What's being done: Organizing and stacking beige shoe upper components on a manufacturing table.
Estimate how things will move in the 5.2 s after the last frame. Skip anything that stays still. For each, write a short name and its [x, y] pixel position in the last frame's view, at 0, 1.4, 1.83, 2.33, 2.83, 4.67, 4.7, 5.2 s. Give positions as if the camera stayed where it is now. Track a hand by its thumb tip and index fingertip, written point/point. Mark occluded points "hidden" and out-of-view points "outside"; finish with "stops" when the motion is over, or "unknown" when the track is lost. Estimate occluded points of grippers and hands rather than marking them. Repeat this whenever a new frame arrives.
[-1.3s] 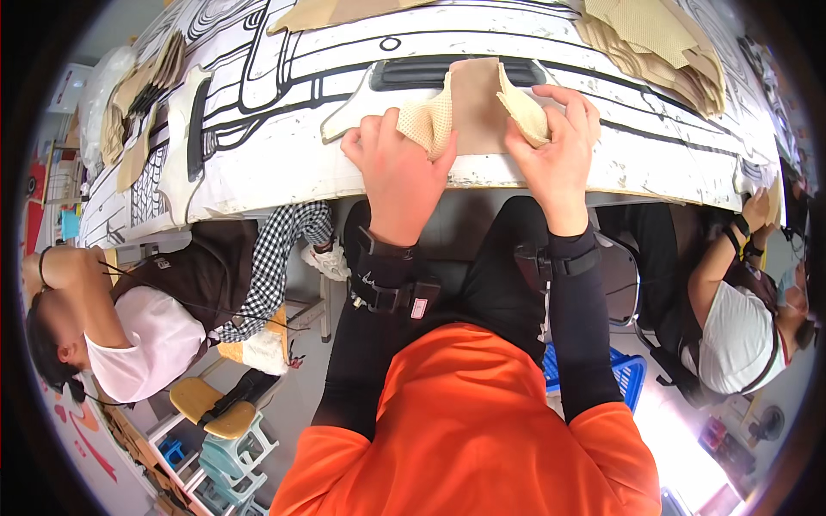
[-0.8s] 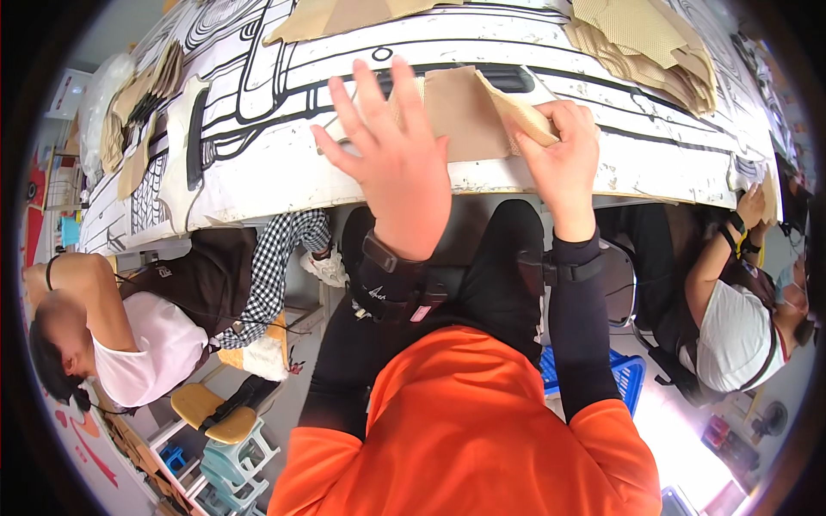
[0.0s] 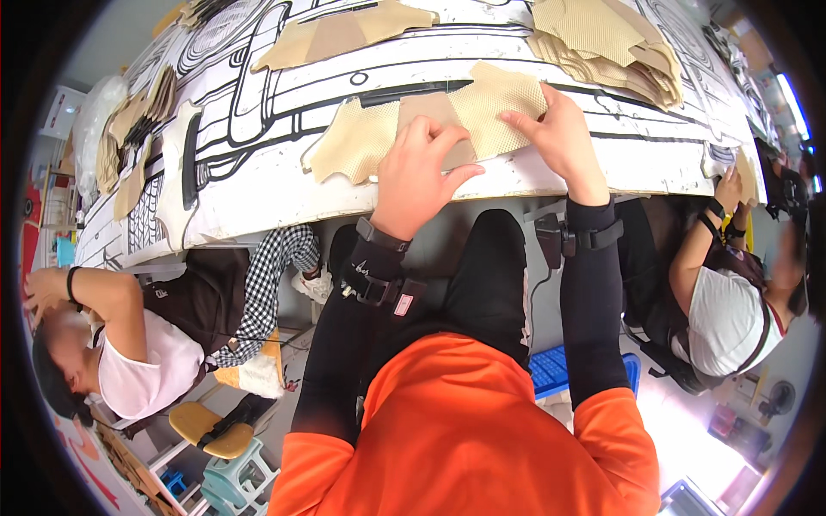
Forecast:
beige mesh shoe upper with backing: [432, 119] [431, 120] [434, 119] [424, 125] [424, 124] [422, 155] stops
left hand: [477, 172]/[462, 136] [415, 124]/[393, 150] [396, 126]/[368, 149] [349, 156]/[328, 182] [359, 172]/[354, 164] [415, 183]/[414, 146] [415, 185]/[414, 148] [426, 177]/[408, 130]
right hand: [503, 113]/[513, 92] [438, 171]/[433, 134] [416, 174]/[432, 147] [428, 173]/[428, 167] [420, 185]/[406, 165] [441, 198]/[433, 153] [439, 199]/[431, 154] [440, 180]/[445, 135]

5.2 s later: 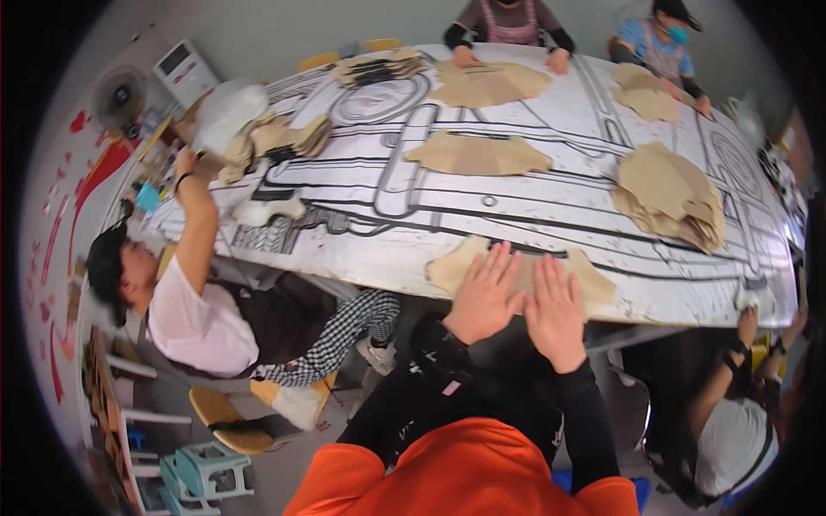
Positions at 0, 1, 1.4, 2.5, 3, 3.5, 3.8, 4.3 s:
beige mesh shoe upper with backing: [524, 275] [485, 309] [485, 309] [485, 309] [517, 272] [527, 272] [524, 272] [516, 272]
left hand: [519, 294]/[515, 254] [438, 319]/[424, 323] [351, 288]/[307, 247] [428, 353]/[411, 354] [534, 293]/[526, 262] [545, 268]/[541, 237] [544, 268]/[543, 233] [523, 291]/[525, 258]
right hand: [528, 298]/[541, 265] [397, 433]/[362, 407] [390, 368]/[386, 291] [494, 345]/[489, 319] [538, 291]/[540, 265] [552, 243]/[553, 222] [539, 250]/[540, 226] [528, 287]/[527, 266]

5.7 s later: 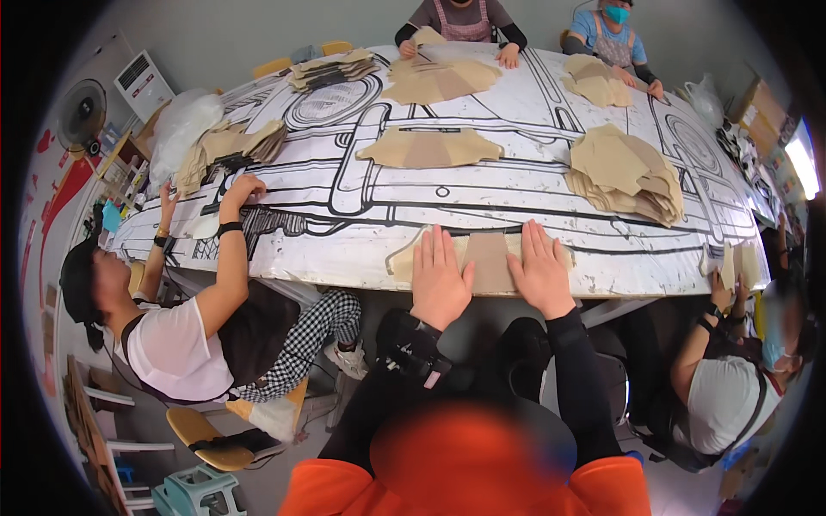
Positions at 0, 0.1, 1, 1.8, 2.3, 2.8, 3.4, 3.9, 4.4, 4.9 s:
beige mesh shoe upper with backing: [485, 261] [484, 259] [488, 260] [456, 196] [418, 151] [411, 148] [423, 147] stops
left hand: [470, 265]/[443, 232] [467, 263]/[439, 230] [423, 290]/[437, 276] [439, 216]/[455, 222] [405, 157]/[410, 153] [402, 155]/[409, 173] [428, 214]/[418, 220] [405, 280]/[394, 250] [430, 311]/[408, 279] [614, 294]/[630, 229]
right hand: [509, 257]/[529, 224] [507, 254]/[527, 222] [546, 300]/[535, 301] [514, 236]/[493, 226] [515, 249]/[510, 247] [512, 251]/[507, 248] [513, 256]/[508, 252] [465, 287]/[489, 251] [496, 315]/[515, 285] [629, 238]/[654, 206]

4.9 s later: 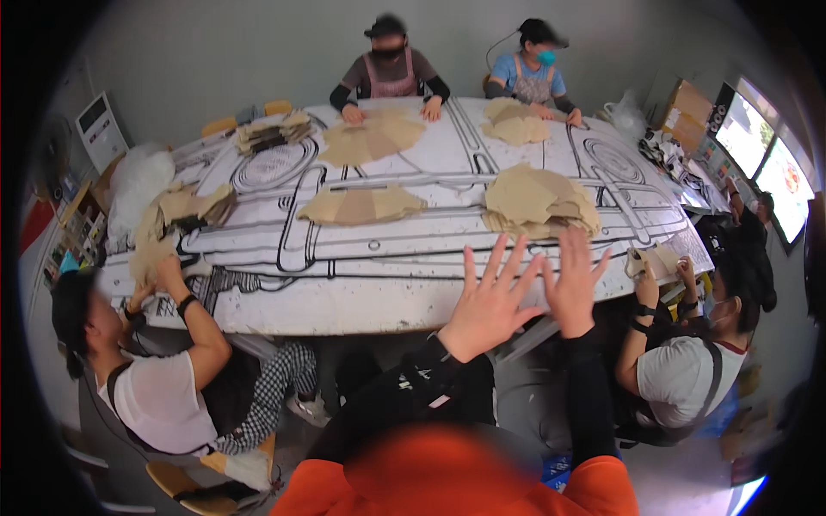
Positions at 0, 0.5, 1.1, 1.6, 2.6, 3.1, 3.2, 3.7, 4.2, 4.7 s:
white shoe piece with black foam strip: hidden hidden hidden [602, 190] [593, 199] [615, 148] [618, 117] [372, 257] [408, 286] [414, 288]
left hand: [536, 312]/[539, 255] [415, 286]/[406, 242] [309, 329]/[300, 318] [310, 354]/[312, 347] [331, 331]/[332, 325] [363, 320]/[365, 315] [374, 321]/[377, 316] [310, 293]/[344, 280] [352, 273]/[373, 272] [332, 335]/[319, 317]
right hand: [546, 262]/[565, 231] [545, 232]/[557, 206] [477, 237]/[491, 234] [540, 208]/[540, 218] [598, 229]/[599, 229] [625, 127]/[626, 120] [620, 108]/[620, 97] [440, 278]/[420, 256] [488, 320]/[478, 298] [466, 347]/[484, 322]

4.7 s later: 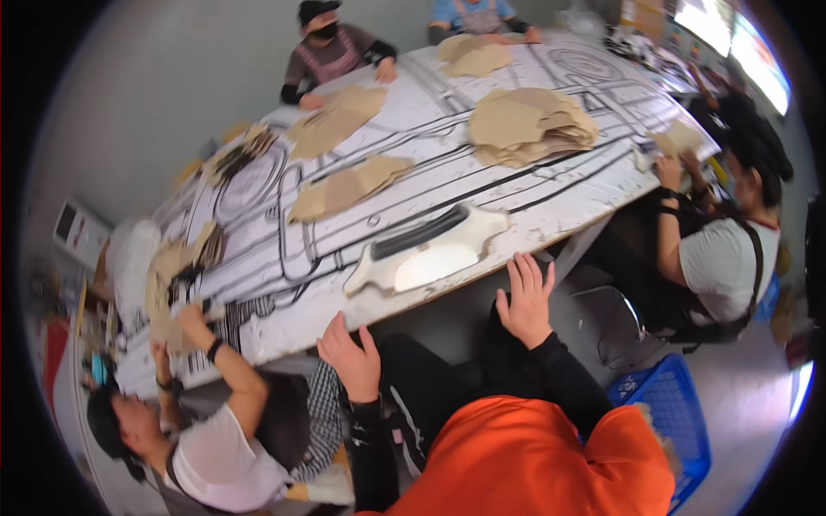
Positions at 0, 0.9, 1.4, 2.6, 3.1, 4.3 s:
beige mesh shoe upper with brown center: [525, 116] [525, 116] [525, 116] [525, 116] [524, 116] [443, 363]
left hand: [362, 328]/[342, 315] [525, 324]/[525, 288] [420, 301]/[401, 263] [327, 329]/[293, 311] [397, 369]/[381, 353] [412, 366]/[406, 347]
right hand: [501, 294]/[511, 263] [558, 257]/[558, 223] [538, 183]/[558, 131] [473, 258]/[451, 229] [525, 133]/[532, 143] [540, 350]/[466, 366]

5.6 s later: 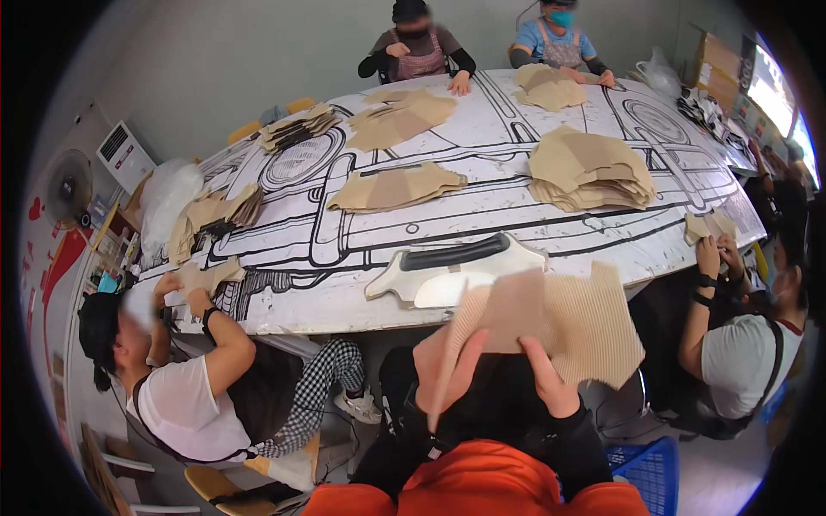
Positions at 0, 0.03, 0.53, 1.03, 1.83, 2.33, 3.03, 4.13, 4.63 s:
beige mesh shoe upper with brown center: [514, 311] [501, 309] [436, 317] [449, 270] stops
left hand: [473, 339]/[468, 324] [470, 333]/[466, 320] [416, 341]/[404, 330] [436, 294]/[426, 284] [442, 300]/[425, 284] [440, 297]/[422, 285] [439, 297]/[419, 282] [443, 292]/[426, 278] [446, 294]/[427, 284]
right hand: [516, 344]/[529, 316] [513, 340]/[526, 313] [462, 343]/[469, 324] [478, 288]/[488, 268] stops

